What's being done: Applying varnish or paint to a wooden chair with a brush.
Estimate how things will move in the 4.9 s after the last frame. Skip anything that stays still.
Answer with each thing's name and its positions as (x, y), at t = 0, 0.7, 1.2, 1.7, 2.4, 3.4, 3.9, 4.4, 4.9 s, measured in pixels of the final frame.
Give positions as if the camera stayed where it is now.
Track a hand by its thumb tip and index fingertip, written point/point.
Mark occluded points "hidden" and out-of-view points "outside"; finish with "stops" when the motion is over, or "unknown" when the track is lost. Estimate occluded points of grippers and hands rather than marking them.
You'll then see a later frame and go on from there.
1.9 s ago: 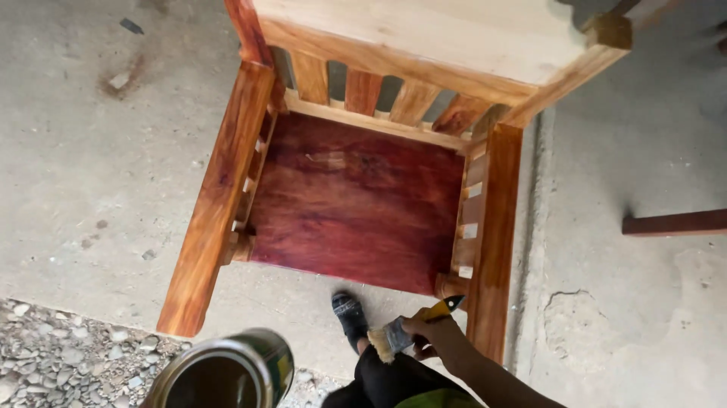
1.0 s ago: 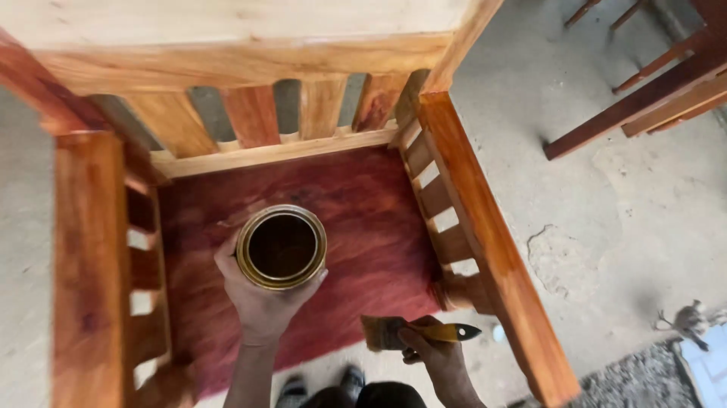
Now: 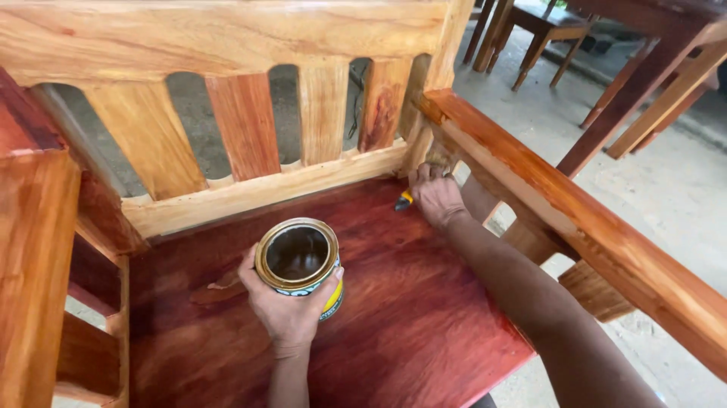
yellow-handled paintbrush: (418, 188) (425, 132) (475, 216) (458, 142) (435, 138) (499, 181) (515, 196) (710, 319) (616, 208)
left hand: (336, 269)/(262, 244) (340, 276)/(269, 240) (338, 276)/(263, 239) (346, 287)/(259, 239) (346, 281)/(264, 236) (346, 290)/(255, 248) (345, 292)/(255, 248) (347, 288)/(253, 253) (340, 295)/(253, 253)
right hand: (426, 188)/(423, 175) (424, 147)/(434, 135) (492, 212)/(493, 213) (455, 164)/(467, 154) (446, 148)/(434, 142) (495, 205)/(513, 197) (497, 207)/(511, 197) (676, 349)/(675, 335) (597, 230)/(603, 216)

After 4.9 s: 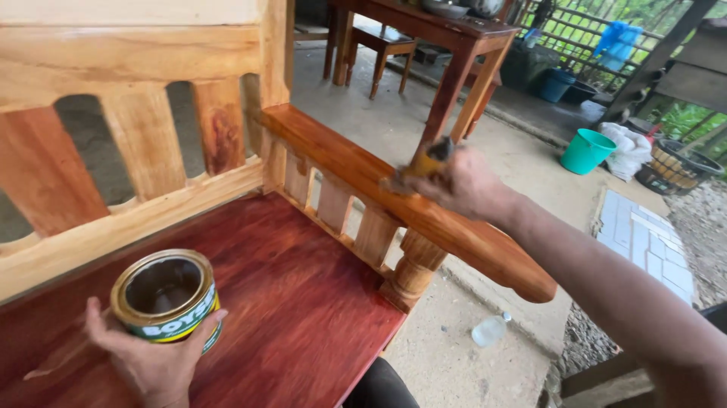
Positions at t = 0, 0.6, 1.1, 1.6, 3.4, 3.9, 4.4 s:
yellow-handled paintbrush: (420, 169) (521, 198) (452, 186) (575, 209) (568, 305) (560, 321) (603, 260)
left hand: (218, 314)/(90, 303) (202, 316)/(91, 305) (206, 317)/(78, 310) (200, 309)/(86, 300) unknown
right hand: (412, 189)/(415, 178) (512, 212)/(505, 212) (447, 197)/(447, 193) (562, 221)/(554, 223) (556, 297)/(555, 292) (546, 323)/(544, 323) (581, 280)/(570, 264)

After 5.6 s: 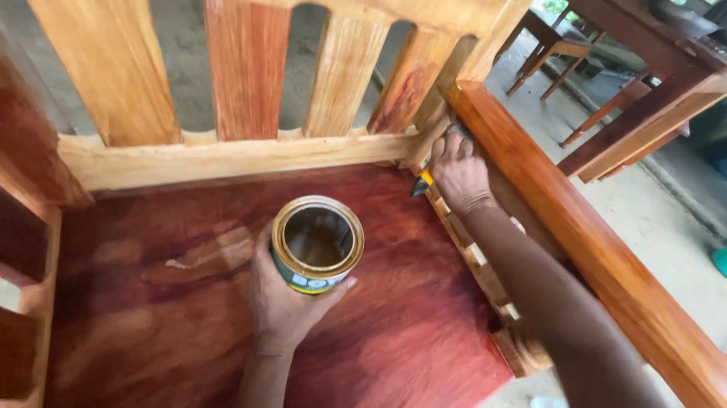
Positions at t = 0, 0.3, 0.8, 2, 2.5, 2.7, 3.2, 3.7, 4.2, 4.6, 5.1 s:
open green and yellow varnish can: (317, 243) (313, 244) (304, 254) (337, 274) (337, 268) (337, 267) (327, 267) (320, 258) (316, 254) stops
yellow-handled paintbrush: (436, 164) (440, 156) (435, 156) (353, 250) (375, 240) (396, 226) (438, 248) (470, 206) (441, 169) (445, 172) (442, 156)
left hand: (348, 279)/(274, 222) (346, 279)/(270, 227) (342, 285)/(264, 235) (362, 303)/(298, 245) (360, 300)/(300, 241) (364, 296)/(300, 241) (357, 298)/(287, 246) (354, 288)/(275, 241) (351, 284)/(274, 235) (350, 282)/(272, 234) (348, 285)/(268, 235)
right hand: (441, 157)/(447, 151) (438, 157)/(445, 141) (428, 138)/(433, 146) (344, 279)/(358, 257) (361, 269)/(365, 256) (376, 239)/(391, 245) (425, 247)/(422, 249) (467, 197)/(467, 199) (436, 163)/(450, 163) (442, 167)/(455, 166) (438, 152)/(451, 150)

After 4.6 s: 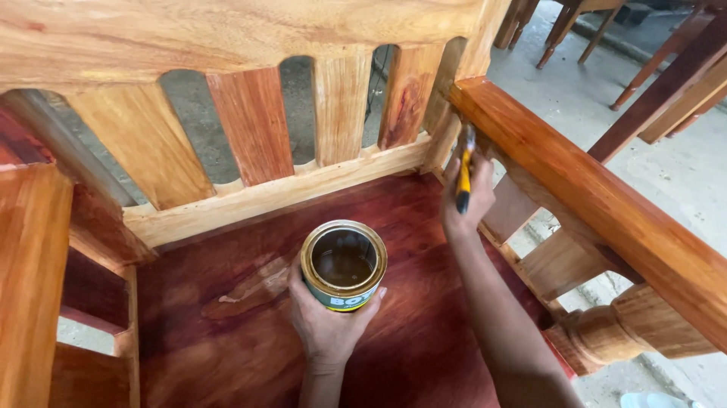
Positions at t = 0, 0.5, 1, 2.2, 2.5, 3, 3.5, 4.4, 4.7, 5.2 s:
open green and yellow varnish can: (343, 264) (339, 267) (339, 267) (336, 268) (335, 269) (337, 271) stops
yellow-handled paintbrush: (466, 165) (461, 150) (507, 212) (443, 174) (449, 186) (443, 183) (440, 174) (469, 216) (488, 202) (487, 202)
left hand: (380, 289)/(301, 252) (378, 292)/(297, 254) (378, 292)/(297, 254) (376, 295)/(295, 259) (376, 295)/(294, 259) (375, 297)/(294, 260) (375, 298)/(293, 263) stops
right hand: (462, 160)/(475, 158) (456, 146)/(469, 142) (499, 202)/(512, 207) (450, 187)/(441, 170) (456, 189)/(456, 177) (439, 192)/(446, 188) (446, 186)/(443, 169) (475, 224)/(479, 210) (481, 198)/(491, 198) (480, 194)/(483, 195)

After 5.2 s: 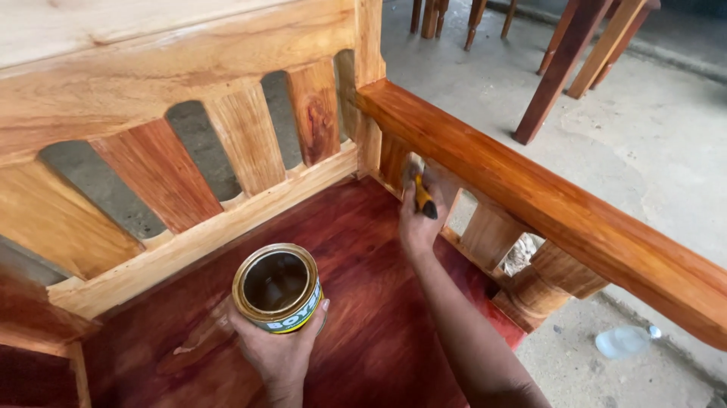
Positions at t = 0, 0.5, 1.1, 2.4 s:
yellow-handled paintbrush: (421, 189) (419, 205) (424, 196) (427, 207)
left hand: (322, 302)/(236, 288) (322, 303)/(233, 288) (320, 306)/(232, 289) (320, 295)/(235, 273)
right hand: (413, 183)/(417, 183) (412, 197)/(416, 195) (415, 191)/(419, 191) (414, 212)/(428, 202)

